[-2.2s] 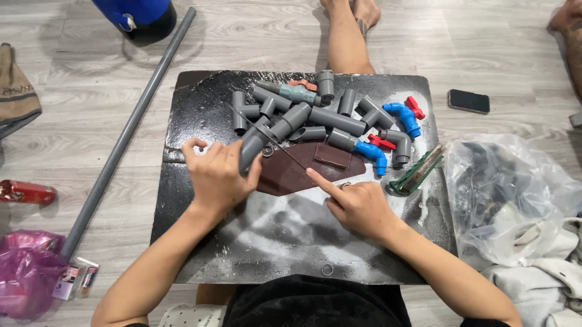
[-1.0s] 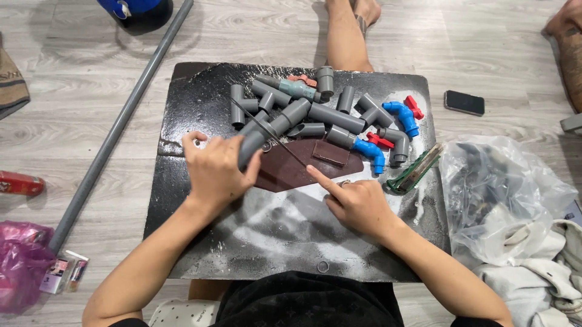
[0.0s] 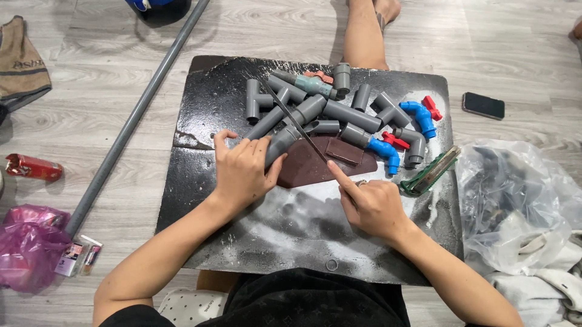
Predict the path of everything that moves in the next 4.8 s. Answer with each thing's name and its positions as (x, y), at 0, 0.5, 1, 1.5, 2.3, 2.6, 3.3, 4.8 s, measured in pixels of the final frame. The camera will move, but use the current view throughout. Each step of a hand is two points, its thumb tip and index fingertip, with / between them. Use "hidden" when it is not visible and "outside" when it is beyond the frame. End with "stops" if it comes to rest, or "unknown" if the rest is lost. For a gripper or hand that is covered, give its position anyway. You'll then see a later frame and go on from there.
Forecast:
short gray PVC pipe: (275, 149) (267, 140) (284, 150) (274, 141) (258, 130) (277, 144) (293, 167) (292, 173)
thin hacksaw blade: (300, 130) (299, 141) (308, 148) (300, 143) (294, 139) (298, 139) (317, 162) (314, 164)
left hand: (282, 152)/(270, 137) (277, 143)/(260, 127) (288, 158)/(275, 138) (278, 150)/(264, 132) (265, 137)/(249, 123) (283, 151)/(269, 133) (297, 173)/(292, 153) (268, 133)/(265, 136)
right hand: (346, 186)/(326, 162) (345, 189)/(324, 165) (345, 189)/(320, 166) (343, 193)/(321, 166) (343, 190)/(322, 164) (342, 189)/(321, 164) (336, 190)/(334, 179) (340, 186)/(340, 181)

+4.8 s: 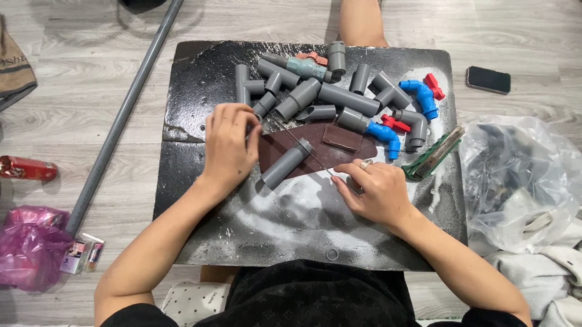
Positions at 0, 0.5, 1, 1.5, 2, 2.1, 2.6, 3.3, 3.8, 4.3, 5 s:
left hand: (260, 123)/(257, 126) (254, 99)/(260, 90) (266, 108)/(270, 97) (269, 113)/(276, 103) (277, 122)/(283, 115) (279, 124)/(285, 118) (286, 131)/(292, 124) (276, 119)/(282, 112) (260, 107)/(266, 99) (242, 97)/(238, 84) (275, 140)/(272, 129)
right hand: (337, 175)/(337, 170) (337, 179)/(336, 173) (339, 177)/(336, 172) (339, 176)/(336, 171) (337, 176)/(336, 173) (337, 176)/(335, 173) (336, 178)/(334, 171) (336, 178)/(333, 169) (338, 176)/(334, 169) (337, 177)/(335, 163) (349, 188)/(325, 153)

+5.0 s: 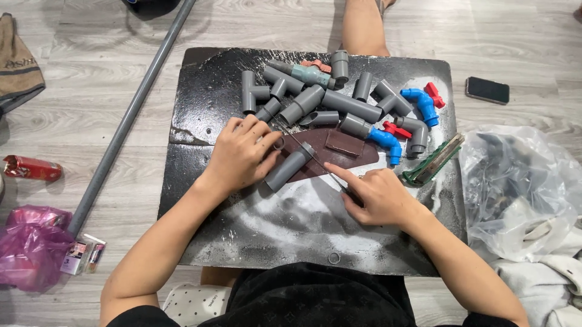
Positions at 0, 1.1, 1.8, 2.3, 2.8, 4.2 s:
left hand: (277, 146)/(275, 135) (256, 107)/(260, 102) (266, 117)/(278, 122) (287, 131)/(287, 135) (286, 136)/(293, 137) (284, 137)/(294, 142)

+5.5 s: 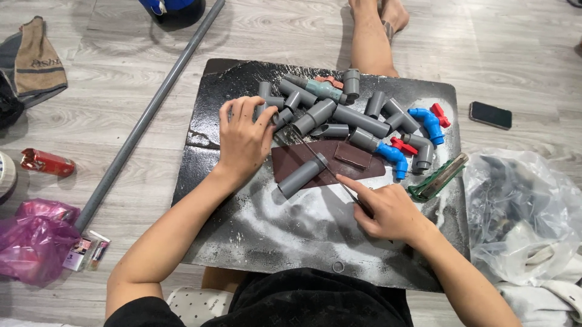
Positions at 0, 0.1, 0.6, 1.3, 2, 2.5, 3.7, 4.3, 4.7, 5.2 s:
thin hacksaw blade: (327, 168) (329, 168) (329, 168) (332, 186) (324, 178) (331, 185) (326, 179) (340, 189) (337, 189) (322, 178)
left hand: (271, 121)/(274, 109) (281, 128)/(278, 115) (315, 185)/(302, 163) (311, 192)/(291, 186) stops
right hand: (360, 206)/(339, 173) (360, 205)/(340, 172) (359, 206)/(354, 184) (370, 227)/(376, 233) (358, 211)/(362, 214) (371, 226)/(377, 232) (362, 216)/(369, 221) (384, 231)/(389, 235) (378, 224)/(384, 230) (357, 212)/(361, 216)

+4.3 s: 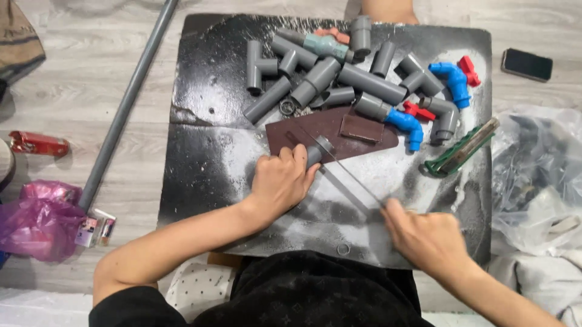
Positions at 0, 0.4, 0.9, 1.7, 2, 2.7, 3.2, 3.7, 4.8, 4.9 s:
thin hacksaw blade: (344, 167) (340, 167) (323, 155) (322, 150) (324, 152) (330, 157) (328, 157) (336, 164) (327, 154) (331, 159)
right hand: (392, 214)/(398, 219) (385, 207)/(392, 214) (362, 192)/(366, 197) (360, 184)/(368, 191) (363, 186)/(371, 191) (370, 200)/(379, 204) (366, 194)/(372, 199) (382, 209)/(391, 218) (364, 188)/(372, 195) (371, 201)/(378, 208)

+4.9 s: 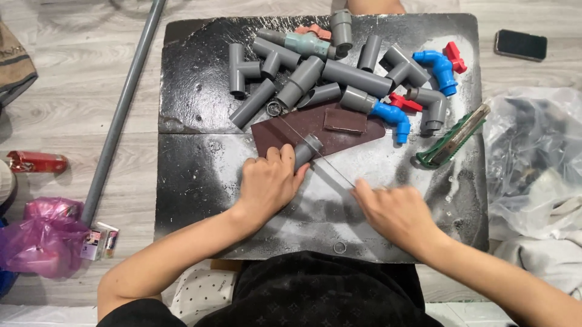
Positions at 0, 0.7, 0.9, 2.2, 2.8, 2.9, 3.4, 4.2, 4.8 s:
short gray PVC pipe: (298, 157) (296, 155) (296, 157) (284, 144) (285, 151) (286, 150) (282, 149) (282, 140) (281, 137)
thin hacksaw blade: (318, 153) (310, 146) (328, 161) (300, 134) (306, 136) (306, 137) (308, 140) (300, 125) (294, 120)
left hand: (303, 167)/(279, 163) (304, 163)/(279, 160) (304, 164)/(280, 159) (294, 153)/(267, 141) (291, 160)/(279, 132) (291, 160)/(280, 131) (288, 158)/(275, 133) (291, 149)/(280, 128) (289, 143)/(280, 134)
right hand: (362, 192)/(370, 198) (350, 180)/(358, 184) (375, 205)/(385, 210) (345, 165)/(360, 167) (345, 164)/(354, 164) (347, 164)/(355, 161) (344, 163)/(353, 162) (349, 162)/(354, 157) (349, 160)/(349, 153)

